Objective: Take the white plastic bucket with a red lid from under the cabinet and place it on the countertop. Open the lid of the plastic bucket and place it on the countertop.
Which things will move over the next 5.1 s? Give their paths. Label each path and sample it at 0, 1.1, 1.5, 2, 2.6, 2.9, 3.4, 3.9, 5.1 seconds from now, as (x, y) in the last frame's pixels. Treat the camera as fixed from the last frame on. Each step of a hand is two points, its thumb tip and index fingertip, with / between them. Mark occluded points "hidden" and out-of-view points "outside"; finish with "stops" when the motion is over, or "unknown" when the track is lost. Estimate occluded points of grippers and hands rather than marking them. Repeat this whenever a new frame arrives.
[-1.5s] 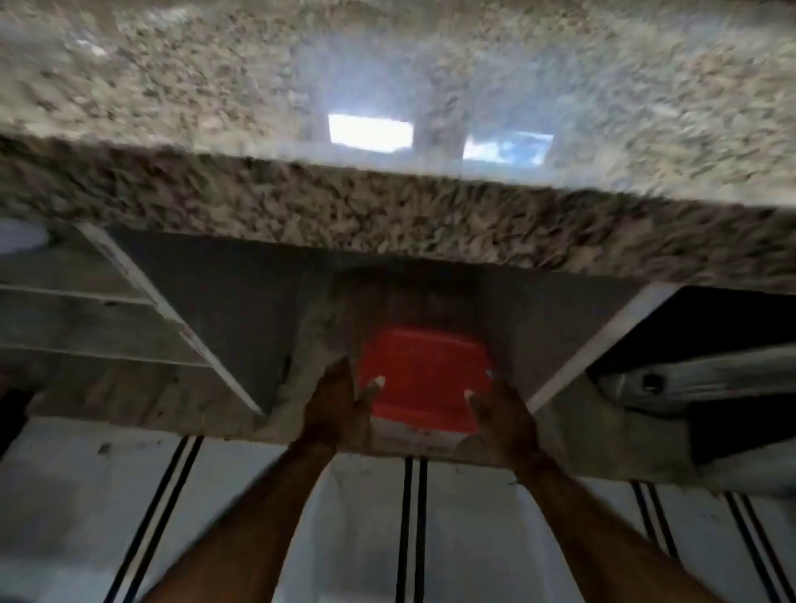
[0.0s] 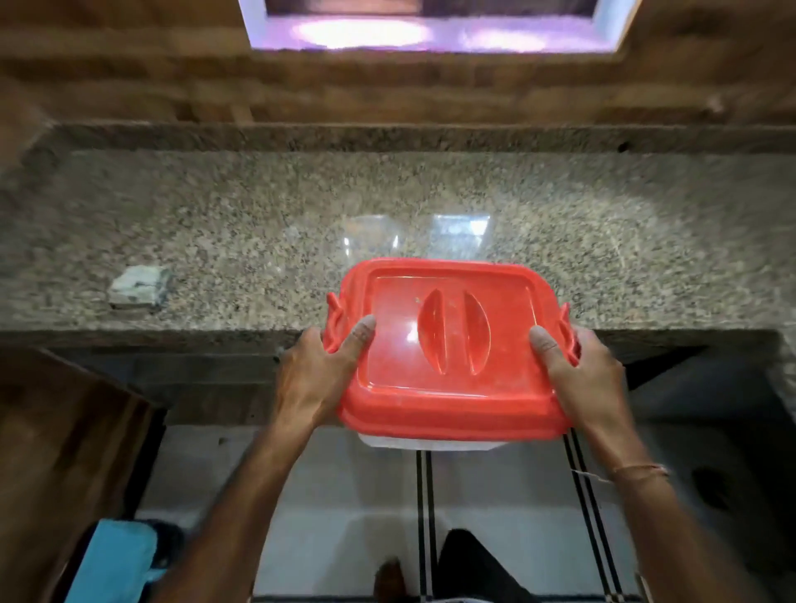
translucent white plastic bucket: (433, 443) (464, 227) (450, 223) (437, 228) (441, 212) (441, 210) (448, 174) stops
red plastic lid: (451, 346) (460, 166) (451, 163) (438, 167) (447, 147) (449, 144) (534, 101) (609, 202) (549, 238)
left hand: (371, 317)/(352, 344) (400, 118)/(399, 179) (362, 145)/(380, 171) (381, 128)/(378, 147) (395, 117)/(368, 124) (399, 116)/(369, 115) (485, 52)/(440, 49) (569, 154)/(528, 122) (408, 116)/(365, 90)
right hand: (536, 328)/(545, 336) (522, 136)/(529, 155) (516, 129)/(522, 157) (535, 144)/(514, 164) (531, 124)/(519, 135) (517, 113)/(519, 129) (586, 101)/(591, 112) (654, 191)/(657, 201) (458, 69)/(462, 63)

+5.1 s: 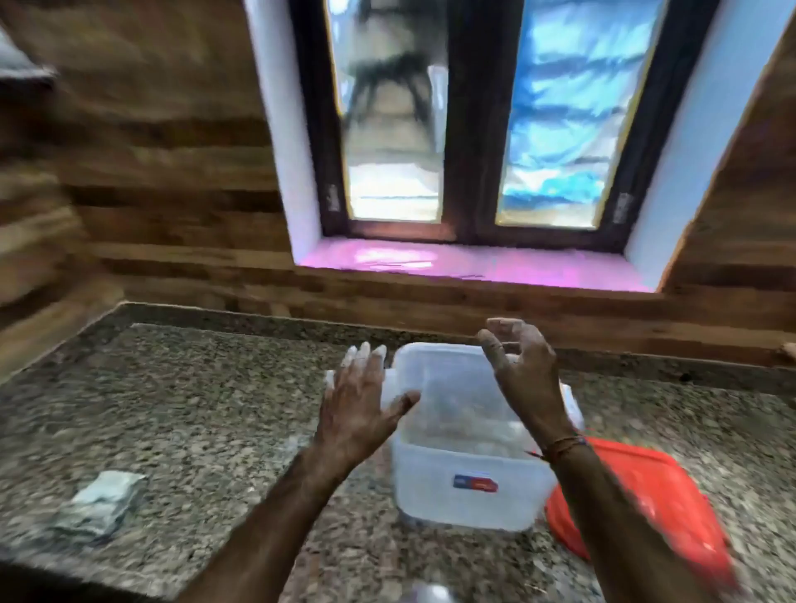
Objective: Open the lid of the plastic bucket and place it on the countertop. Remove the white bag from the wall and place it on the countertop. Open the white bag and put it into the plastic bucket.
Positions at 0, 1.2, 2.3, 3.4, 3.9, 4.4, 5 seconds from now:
white zippered bag: hidden outside outside (252, 429) (231, 450) (220, 430) (194, 448)
left hand: (420, 383)/(382, 340) outside outside (214, 406)/(179, 411) (132, 443)/(124, 452) (117, 405)/(119, 403) (141, 442)/(125, 452)
right hand: (483, 336)/(488, 328) outside outside (310, 376)/(326, 368) (252, 408)/(255, 395) (131, 437)/(143, 445) (208, 393)/(219, 405)

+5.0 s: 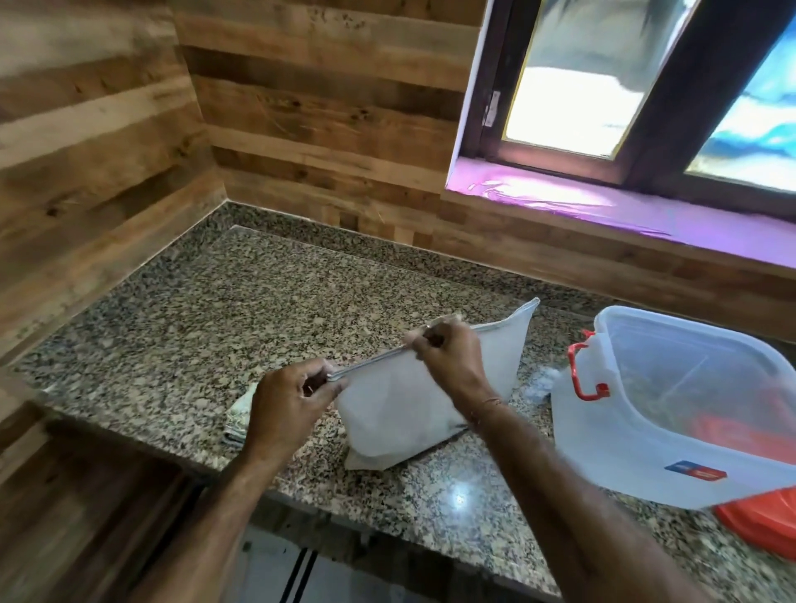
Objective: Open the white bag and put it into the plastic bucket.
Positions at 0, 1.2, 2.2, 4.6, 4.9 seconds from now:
white zippered bag: (417, 398) (406, 389) (423, 415) (775, 269) (770, 348)
left hand: (346, 380)/(334, 390) (321, 392)/(311, 388) (314, 420)/(325, 395) (685, 223)/(658, 231) (698, 322)/(654, 312)
right hand: (403, 333)/(414, 348) (498, 356)/(496, 357) (502, 399)/(492, 373) outside outside/(783, 331)

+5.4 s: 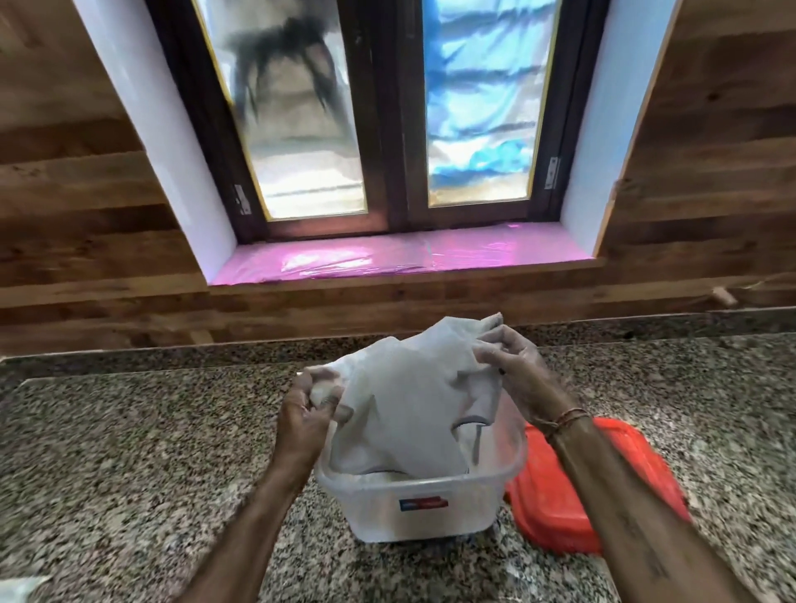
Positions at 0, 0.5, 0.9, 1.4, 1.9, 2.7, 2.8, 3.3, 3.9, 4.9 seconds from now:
left hand: (340, 392)/(337, 374) (339, 394)/(317, 374) (328, 395)/(304, 392) (386, 390)/(368, 359) (400, 337)/(382, 352) (374, 335)/(364, 354) (370, 334)/(360, 354) (357, 336)/(345, 356) (368, 346)/(352, 365) (409, 306)/(399, 317)
right hand: (470, 353)/(481, 348) (481, 333)/(476, 322) (481, 337)/(494, 326) (486, 336)/(505, 329) (502, 354)/(490, 337) (471, 374)/(466, 362) (472, 372)/(469, 367) (481, 353)/(482, 359) (461, 314)/(466, 314) (492, 340)/(476, 333)

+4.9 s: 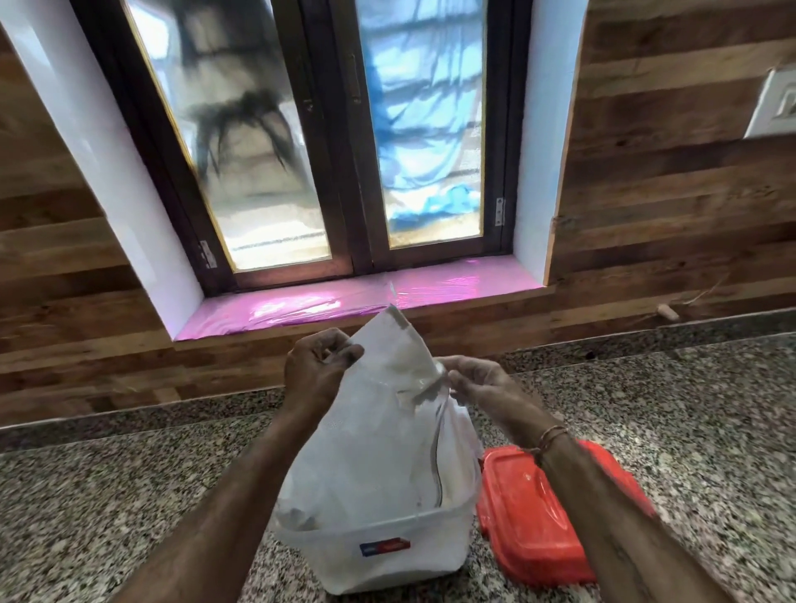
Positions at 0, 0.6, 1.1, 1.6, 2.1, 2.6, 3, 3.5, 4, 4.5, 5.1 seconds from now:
white zippered bag: (369, 429) (365, 429) (368, 427) (365, 431) (364, 437) (376, 426) (377, 417) (370, 422) (364, 419) (364, 422) (351, 416)
left hand: (362, 348)/(354, 359) (336, 350)/(334, 363) (371, 332)/(367, 333) (381, 348)/(374, 349) (386, 345)/(380, 347) (393, 343)/(379, 351) (373, 364)/(358, 362) (355, 370)/(344, 355) (303, 392)/(294, 390) (295, 389)/(300, 388) (286, 368)/(269, 371)
right hand: (446, 373)/(431, 368) (439, 382)/(452, 391) (418, 411)/(448, 408) (397, 405)/(424, 376) (423, 386)/(436, 400) (426, 330)/(427, 347) (426, 326)/(442, 334) (395, 335)/(405, 331) (368, 334)/(378, 295) (352, 368)/(350, 329) (336, 327)/(333, 330)

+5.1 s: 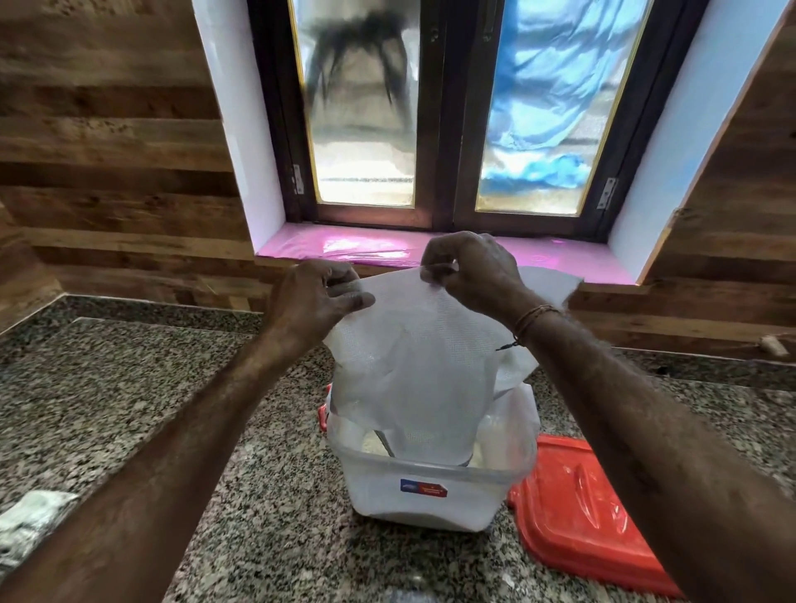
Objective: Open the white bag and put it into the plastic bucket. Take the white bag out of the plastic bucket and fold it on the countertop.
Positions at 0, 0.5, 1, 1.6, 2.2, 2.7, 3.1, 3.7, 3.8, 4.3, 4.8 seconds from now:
white zippered bag: (425, 361) (456, 352) (446, 364) (447, 372) (444, 376) (439, 366) (434, 366) (436, 357) (432, 352) (324, 292) (180, 399)
left hand: (375, 299)/(358, 298) (391, 365)/(384, 345) (381, 382)/(374, 370) (398, 307)/(389, 296) (391, 320)/(380, 310) (365, 347)/(357, 336) (370, 348)/(365, 339) (364, 348)/(346, 332) (355, 336)/(346, 327) (237, 271)/(230, 270) (122, 408)/(106, 405)
right hand: (428, 272)/(426, 273) (443, 259)/(458, 268) (434, 271)/(446, 281) (429, 276)/(436, 288) (423, 300)/(425, 303) (520, 305)/(531, 294) (510, 350)/(508, 345) (508, 328)/(501, 322) (506, 324)/(496, 319) (402, 250)/(387, 260) (238, 397)/(250, 385)

